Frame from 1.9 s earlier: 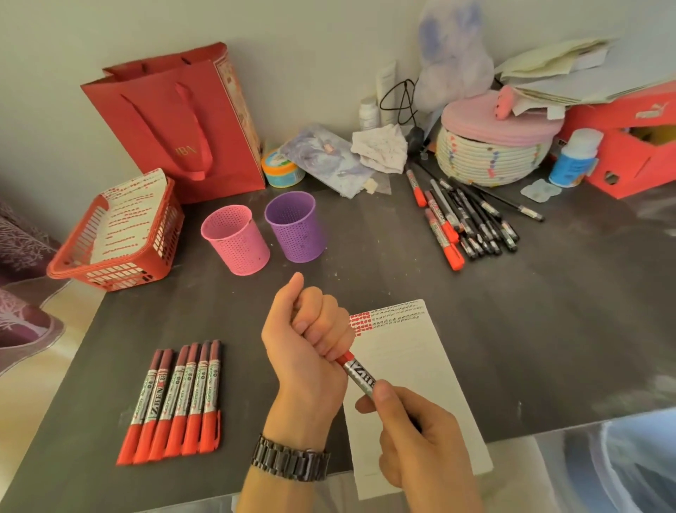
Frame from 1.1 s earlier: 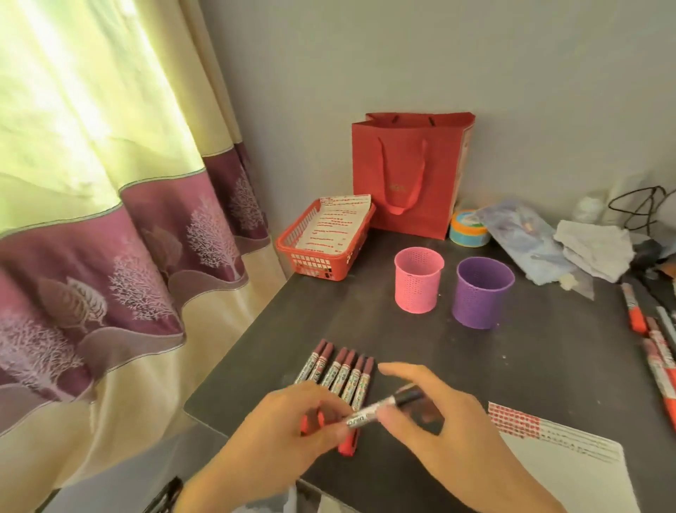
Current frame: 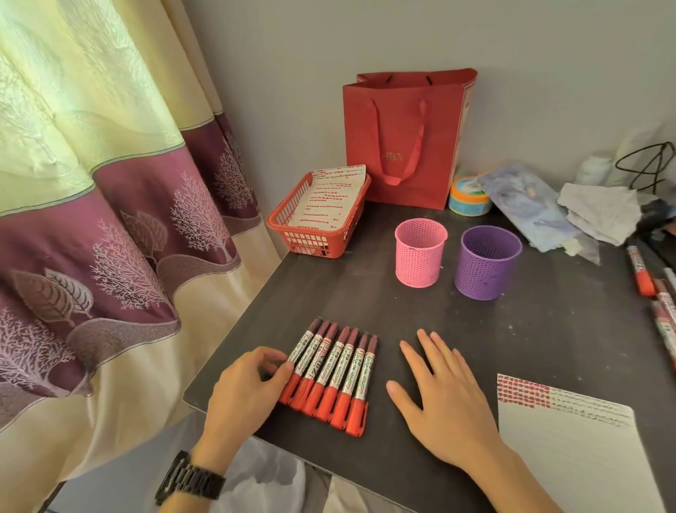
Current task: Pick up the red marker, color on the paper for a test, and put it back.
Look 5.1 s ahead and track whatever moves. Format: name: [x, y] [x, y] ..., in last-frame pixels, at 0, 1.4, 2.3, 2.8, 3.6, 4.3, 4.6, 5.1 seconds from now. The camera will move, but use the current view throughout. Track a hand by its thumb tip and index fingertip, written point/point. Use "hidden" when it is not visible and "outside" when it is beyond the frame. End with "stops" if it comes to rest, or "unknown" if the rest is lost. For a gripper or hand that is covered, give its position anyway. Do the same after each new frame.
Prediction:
red marker: [640, 269] [640, 269] [638, 263] [647, 296] [620, 470] outside [644, 409] [614, 392]
red marker cap: hidden hidden hidden hidden hidden [457, 440] [495, 391] [498, 394]
left hand: [292, 361]/[288, 360] [483, 365]/[484, 341] [638, 277]/[620, 275] [630, 316]/[617, 308] [568, 433]/[550, 492] [455, 393]/[455, 465] [540, 415]/[513, 393] [533, 422]/[514, 374]
right hand: [390, 376]/[404, 330] [652, 428]/[649, 395] outside outside [634, 440]/[601, 453] outside outside/[615, 387] [566, 360]/[583, 391]

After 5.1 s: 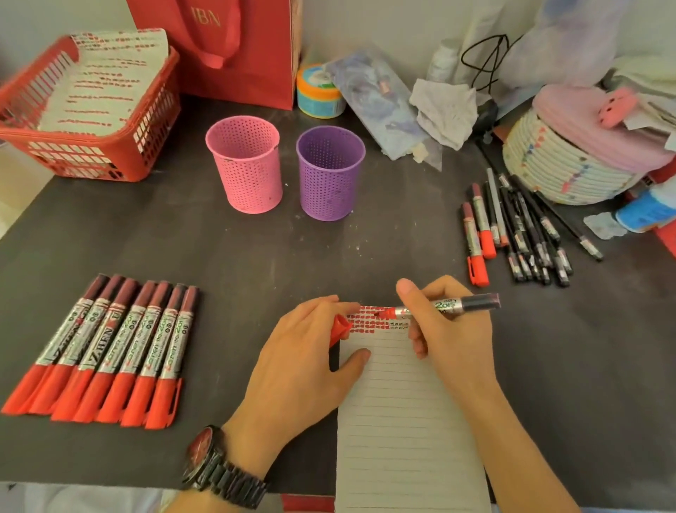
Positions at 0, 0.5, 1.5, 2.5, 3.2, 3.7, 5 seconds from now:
red marker: [441, 307] [437, 314] [440, 315] [492, 327] [493, 352] [434, 386] [342, 452]
red marker cap: [339, 329] [337, 327] [337, 326] [320, 321] [321, 329] hidden hidden
left hand: [372, 351]/[357, 302] [373, 352]/[357, 300] [374, 350]/[357, 299] [347, 324]/[355, 305] [365, 331]/[339, 320] [386, 379]/[373, 351] [315, 426]/[315, 335]
right hand: [403, 281]/[416, 310] [404, 299]/[415, 318] [406, 298]/[414, 319] [490, 315]/[437, 304] [490, 305]/[462, 331] [457, 323]/[404, 337] [364, 425]/[340, 414]

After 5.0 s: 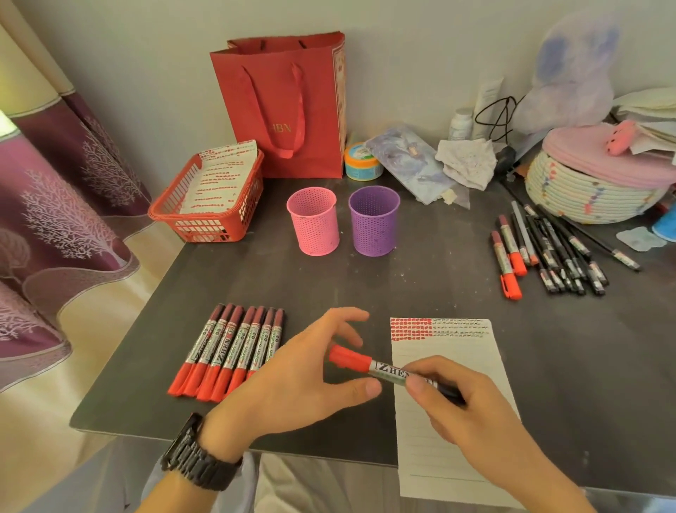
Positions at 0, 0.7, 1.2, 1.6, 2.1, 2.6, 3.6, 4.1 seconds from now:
red marker: [393, 374] [371, 408] [346, 393] [203, 343] [181, 339] [178, 348] [235, 303] [235, 303]
red marker: [505, 264] [505, 264] [505, 264] [505, 264] [505, 264] [505, 264] [509, 260] [453, 250]
left hand: [377, 384]/[372, 324] [318, 320]/[307, 368] [321, 350]/[339, 359] [182, 361]/[191, 356] [175, 357]/[177, 355] [170, 387]/[166, 369] [540, 288]/[537, 273] [453, 274]/[446, 270]
right hand: [411, 379]/[394, 377] [383, 426]/[374, 418] [356, 398]/[351, 390] [280, 355]/[292, 305] [287, 346]/[297, 312] [287, 350]/[297, 313] [528, 334]/[529, 306] [530, 332]/[528, 313]

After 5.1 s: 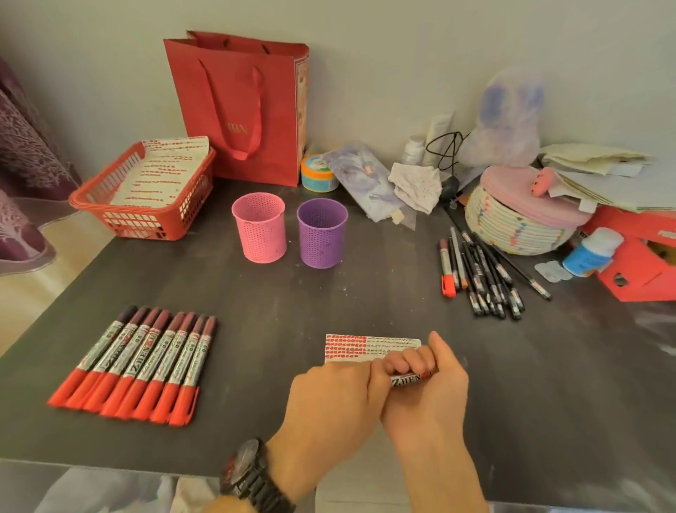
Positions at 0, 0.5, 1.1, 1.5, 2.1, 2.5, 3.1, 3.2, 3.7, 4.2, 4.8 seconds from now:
red marker: [405, 379] [495, 363] [415, 321] [401, 334] [398, 333] [399, 333] [410, 330] [422, 319] [453, 314] [449, 307] [353, 348]
red marker cap: hidden [299, 391] [332, 348] [330, 347] [331, 346] [331, 345] [330, 345] [330, 344] [315, 321] [340, 304] hidden
left hand: [378, 361]/[355, 398] [292, 350]/[293, 398] [363, 372]/[354, 331] [365, 372]/[352, 327] [364, 374]/[347, 330] [364, 373]/[350, 329] [363, 371]/[353, 329] [363, 370]/[354, 330] [333, 323]/[323, 312] [364, 322]/[367, 294] [337, 348]/[346, 332]
right hand: [427, 331]/[434, 372] [530, 312]/[536, 358] [397, 302]/[399, 326] [381, 329]/[388, 346] [379, 328]/[383, 341] [380, 327]/[383, 339] [392, 322]/[399, 341] [404, 304]/[415, 333] [456, 305]/[437, 311] [454, 293]/[435, 309] [375, 357]/[360, 356]

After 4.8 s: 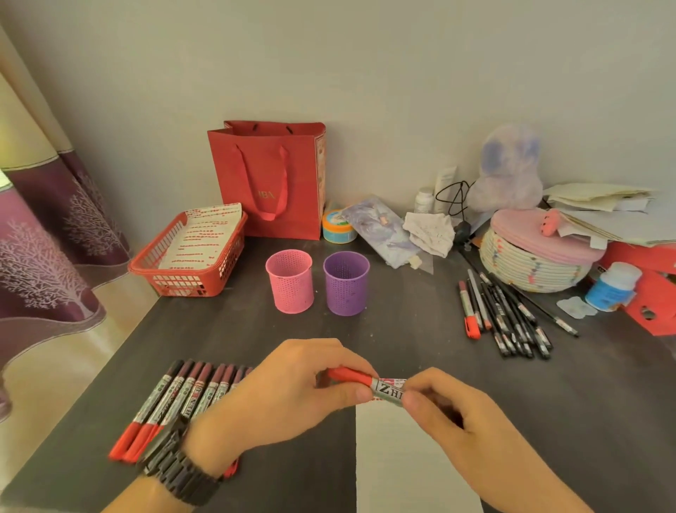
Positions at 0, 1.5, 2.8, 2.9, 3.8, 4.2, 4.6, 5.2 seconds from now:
red marker: [391, 388] [344, 439] [143, 399] [144, 401] [133, 402] stops
red marker: [468, 309] [468, 309] [468, 309] [468, 309] [468, 309] [469, 306] [444, 305] [429, 417]
left hand: [373, 390]/[380, 375] [320, 421]/[338, 419] [119, 433]/[118, 407] [119, 434]/[118, 408] [386, 361]/[393, 342] [487, 339]/[482, 330] [448, 311]/[436, 311] [367, 407]/[400, 422]
right hand: [410, 396]/[395, 396] [349, 435]/[343, 423] [239, 407]/[250, 358] [238, 408]/[249, 356] [463, 414]/[469, 378] [485, 398]/[481, 367] [481, 396]/[480, 367] [449, 396]/[430, 406]

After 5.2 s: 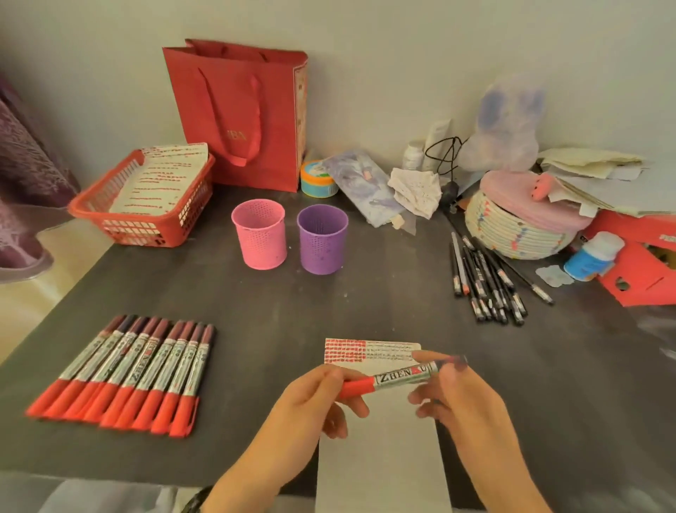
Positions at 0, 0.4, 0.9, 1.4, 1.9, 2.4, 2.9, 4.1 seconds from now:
red marker: [399, 378] [393, 406] [489, 395] [423, 330] [418, 336] [415, 339] [414, 340] [428, 329]
red marker cap: hidden hidden [318, 433] [335, 342] [339, 345] [336, 342] stops
left hand: [336, 368]/[369, 384] [354, 402]/[340, 438] [309, 398]/[298, 441] [359, 358]/[352, 328] [363, 369]/[350, 338] stops
right hand: [422, 359]/[401, 368] [417, 360]/[400, 382] [511, 324]/[523, 382] [420, 300]/[396, 313] [386, 316]/[398, 340] [387, 332]/[396, 349] [387, 329]/[395, 347] [401, 309]/[411, 335]

